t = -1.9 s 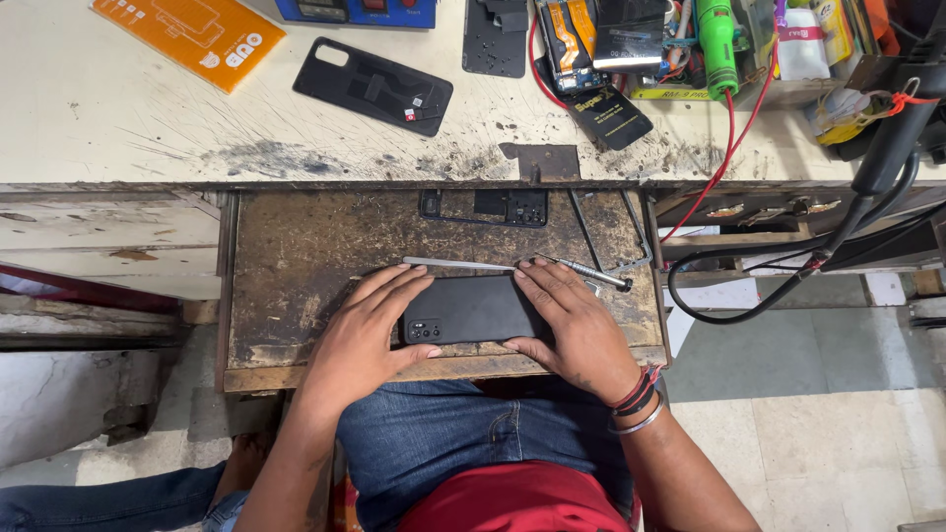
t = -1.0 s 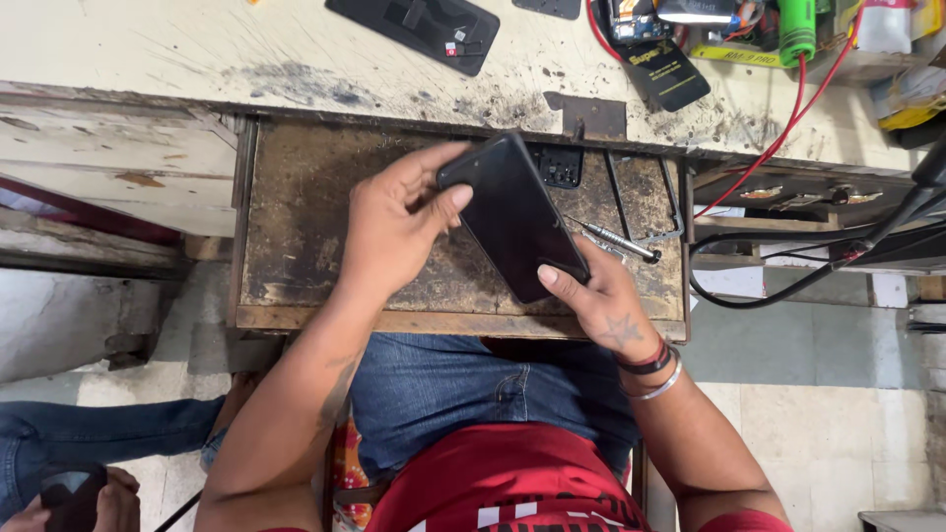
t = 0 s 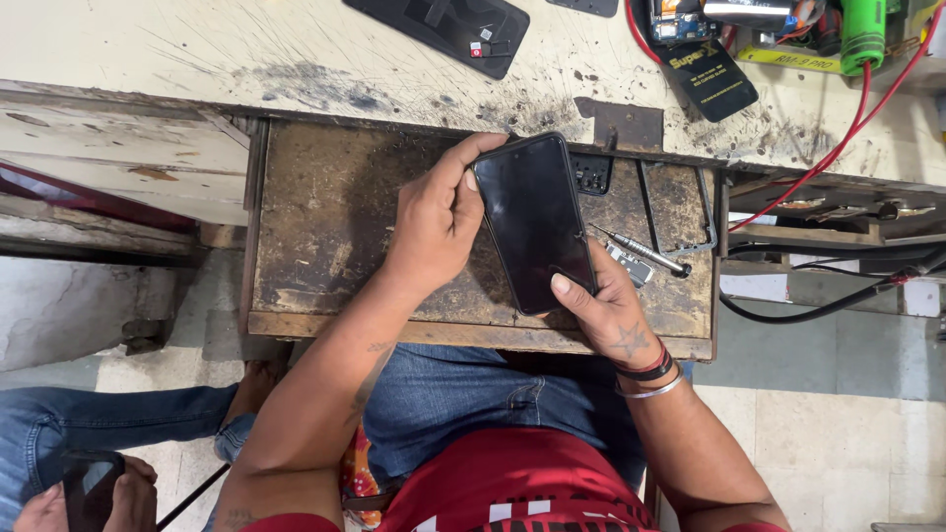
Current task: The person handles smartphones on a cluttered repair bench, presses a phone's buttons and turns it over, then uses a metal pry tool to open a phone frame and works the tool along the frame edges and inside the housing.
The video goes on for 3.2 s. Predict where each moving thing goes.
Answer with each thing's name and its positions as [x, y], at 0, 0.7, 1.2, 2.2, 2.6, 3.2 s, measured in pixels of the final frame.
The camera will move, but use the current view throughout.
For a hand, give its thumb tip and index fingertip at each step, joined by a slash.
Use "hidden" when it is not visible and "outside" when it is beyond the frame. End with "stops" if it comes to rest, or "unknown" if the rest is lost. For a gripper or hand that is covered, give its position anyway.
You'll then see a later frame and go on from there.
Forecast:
yellow POCO smartphone: [535, 222] [541, 251] [537, 233] [707, 185] [676, 213] [641, 256]
black phone case: [535, 222] [535, 261] [499, 244] [462, 222] outside outside
left hand: [467, 183]/[487, 146] [492, 245]/[511, 170] [497, 235]/[499, 190] [410, 214]/[403, 177] outside [517, 219]/[506, 162]
right hand: [554, 280]/[546, 239] [585, 269]/[600, 224] [504, 276]/[523, 213] [799, 188]/[762, 144] [740, 186]/[701, 179] [662, 201]/[641, 201]

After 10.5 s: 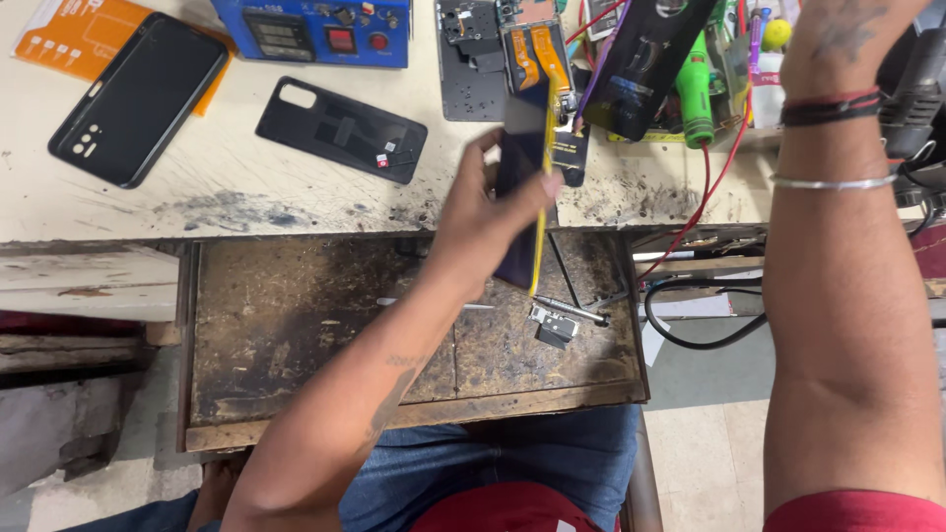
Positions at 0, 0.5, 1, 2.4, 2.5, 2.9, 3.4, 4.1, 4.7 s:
yellow POCO smartphone: [526, 185] [500, 10] [505, 16] [747, 26] [751, 28] [753, 42] [758, 39] [752, 47] [752, 47]
red charging cable with white plug: hidden [650, 5] [647, 30] [653, 55] [651, 58] [656, 76] [657, 76] [672, 91] [672, 91]
glossy black phone panel: [643, 66] [643, 66] [643, 66] [625, 63] [623, 65] [618, 67] [621, 71] [614, 83] [614, 83]
left hand: [557, 182]/[513, 129] outside outside [647, 134]/[647, 64] [643, 140]/[646, 74] [632, 143]/[629, 102] [609, 171]/[613, 127] [606, 432]/[626, 407] outside

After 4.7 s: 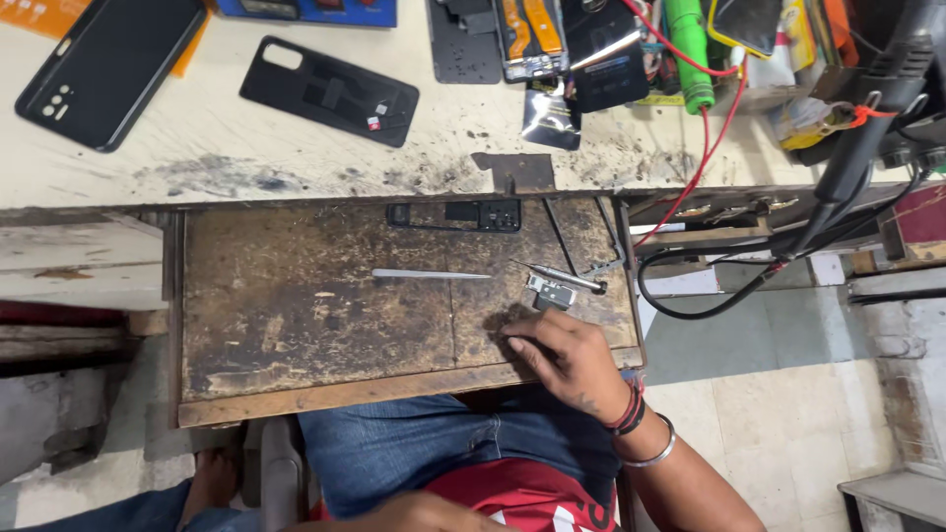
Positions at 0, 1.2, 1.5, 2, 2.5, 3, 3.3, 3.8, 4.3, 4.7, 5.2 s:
opened phone frame with orange flex cables: [532, 35] [517, 0] outside outside [553, 9] [495, 232] [461, 300] [451, 315] [470, 298] [450, 317] [366, 351]
left hand: outside [353, 307]/[347, 272] [354, 307]/[345, 273] [353, 306]/[345, 273] [358, 308]/[351, 273] [410, 318]/[407, 266] [441, 307]/[459, 298] [431, 324]/[449, 313] [389, 317]/[393, 276] [391, 319]/[417, 311] [319, 354]/[324, 312]
right hand: [513, 344]/[509, 329] [527, 61]/[521, 31] [520, 49]/[520, 19] [533, 38]/outside [603, 79]/[589, 18] [554, 263]/[538, 242] [514, 331]/[493, 315] [537, 330]/[517, 305] [505, 334]/[505, 309] [495, 335]/[467, 325] [482, 294]/[478, 270]

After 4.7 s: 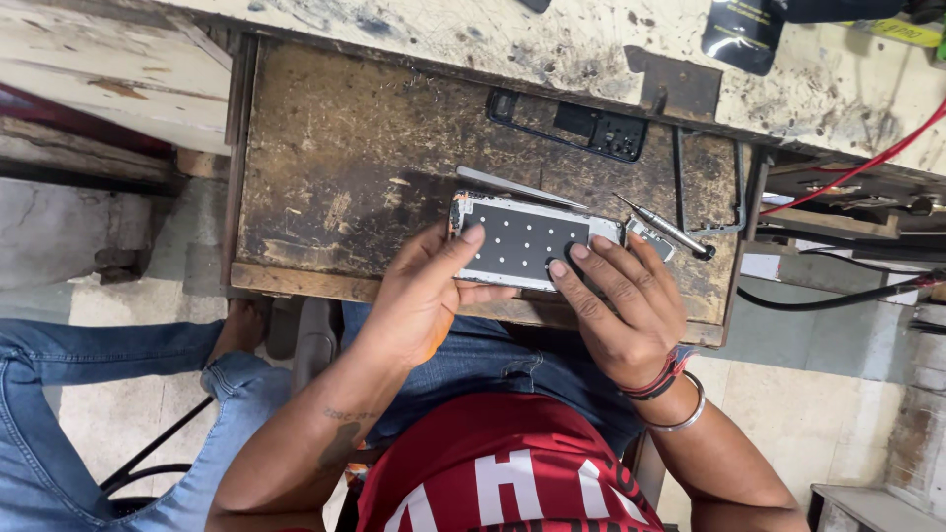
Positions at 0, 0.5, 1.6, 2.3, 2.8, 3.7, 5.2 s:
opened phone frame with orange flex cables: [535, 247] [434, 260] [543, 227] [542, 226] [540, 227] [539, 231] [534, 222]
metal tweezers pry tool: [520, 189] [516, 185] [619, 218] [612, 229] [612, 230] [613, 225] [599, 233]
left hand: [468, 231]/[495, 229] [385, 250]/[395, 204] [525, 199]/[537, 181] [540, 202]/[543, 177] [537, 200]/[545, 172] [526, 202]/[521, 155] [537, 205]/[544, 179]
right hand: [579, 279]/[554, 261] [575, 229]/[580, 200] [578, 220]/[589, 211] [540, 205]/[553, 199] [547, 202]/[559, 199] [553, 206]/[568, 202] [531, 202]/[549, 204]

